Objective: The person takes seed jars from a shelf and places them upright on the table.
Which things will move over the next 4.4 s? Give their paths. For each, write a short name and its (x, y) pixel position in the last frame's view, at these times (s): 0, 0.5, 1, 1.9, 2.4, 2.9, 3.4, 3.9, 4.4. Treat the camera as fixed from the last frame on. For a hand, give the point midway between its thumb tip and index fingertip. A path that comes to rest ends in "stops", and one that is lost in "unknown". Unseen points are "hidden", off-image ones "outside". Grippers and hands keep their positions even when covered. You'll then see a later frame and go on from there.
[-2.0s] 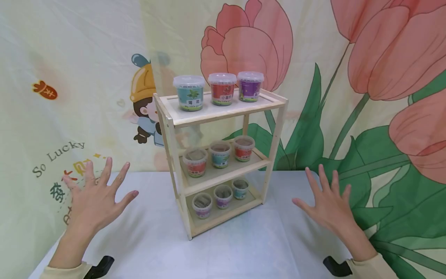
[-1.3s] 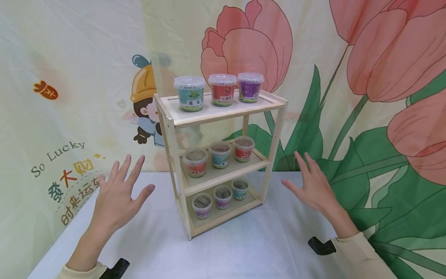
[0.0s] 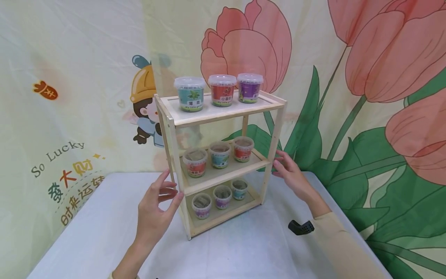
three-tier wooden shelf: (221, 156) (221, 156) (221, 155) (221, 153) (220, 151) (220, 148) stops
left hand: (173, 185) (178, 188) (179, 185) (174, 177) (171, 170) (170, 163) (168, 158) stops
right hand: (272, 156) (270, 157) (268, 159) (267, 161) (266, 163) stops

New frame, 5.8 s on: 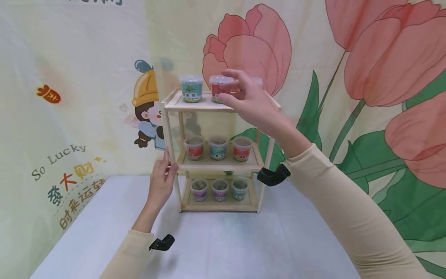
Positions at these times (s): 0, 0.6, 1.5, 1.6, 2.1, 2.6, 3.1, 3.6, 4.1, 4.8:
teal seed jar: (192, 88) (192, 88) (188, 88) (188, 88) (185, 89) (187, 87) (209, 110) (211, 140) (207, 175) (200, 203)
right hand: (218, 84) (190, 83) (181, 86) (180, 86) (178, 85) (180, 84) (202, 110) (206, 141) (202, 176) (193, 207)

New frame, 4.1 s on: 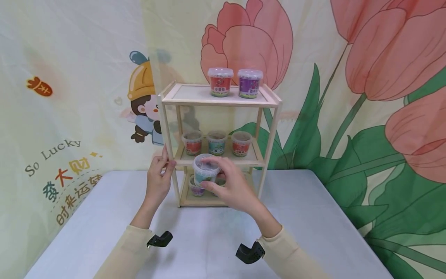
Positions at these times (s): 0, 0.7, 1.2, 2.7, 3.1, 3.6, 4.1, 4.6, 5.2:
teal seed jar: (206, 171) (199, 200) (189, 210) (184, 216) stops
right hand: (200, 173) (192, 203) (183, 214) (180, 219) (186, 213) (205, 152) (225, 82) (221, 78) (213, 76)

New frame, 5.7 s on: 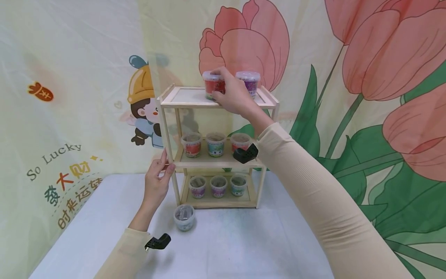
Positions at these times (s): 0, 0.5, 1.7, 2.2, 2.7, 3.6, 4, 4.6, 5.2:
red seed jar: (215, 85) (211, 80) (214, 171) (212, 191) (210, 201) (207, 212) stops
right hand: (210, 82) (207, 79) (211, 174) (208, 195) (207, 205) (203, 216) (203, 218) (206, 218) (222, 171)

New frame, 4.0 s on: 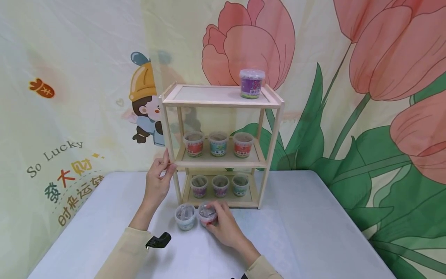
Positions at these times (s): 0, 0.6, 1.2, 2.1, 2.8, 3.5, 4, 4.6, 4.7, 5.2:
purple seed jar: (251, 84) (251, 84) (251, 84) (251, 84) (252, 84) (254, 78) (260, 95) (253, 140) (251, 145) (245, 167)
right hand: (204, 218) (207, 219) (224, 171) (253, 68) (244, 81) (248, 76) (255, 93) (249, 140) (247, 146) (241, 169)

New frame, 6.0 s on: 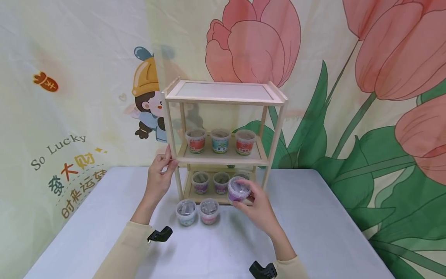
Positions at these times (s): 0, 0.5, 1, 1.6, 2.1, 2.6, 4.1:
purple seed jar: (239, 191) (234, 200) (233, 206) (231, 210) stops
right hand: (233, 194) (229, 203) (228, 209) (226, 213) (226, 213) (227, 213) (199, 148)

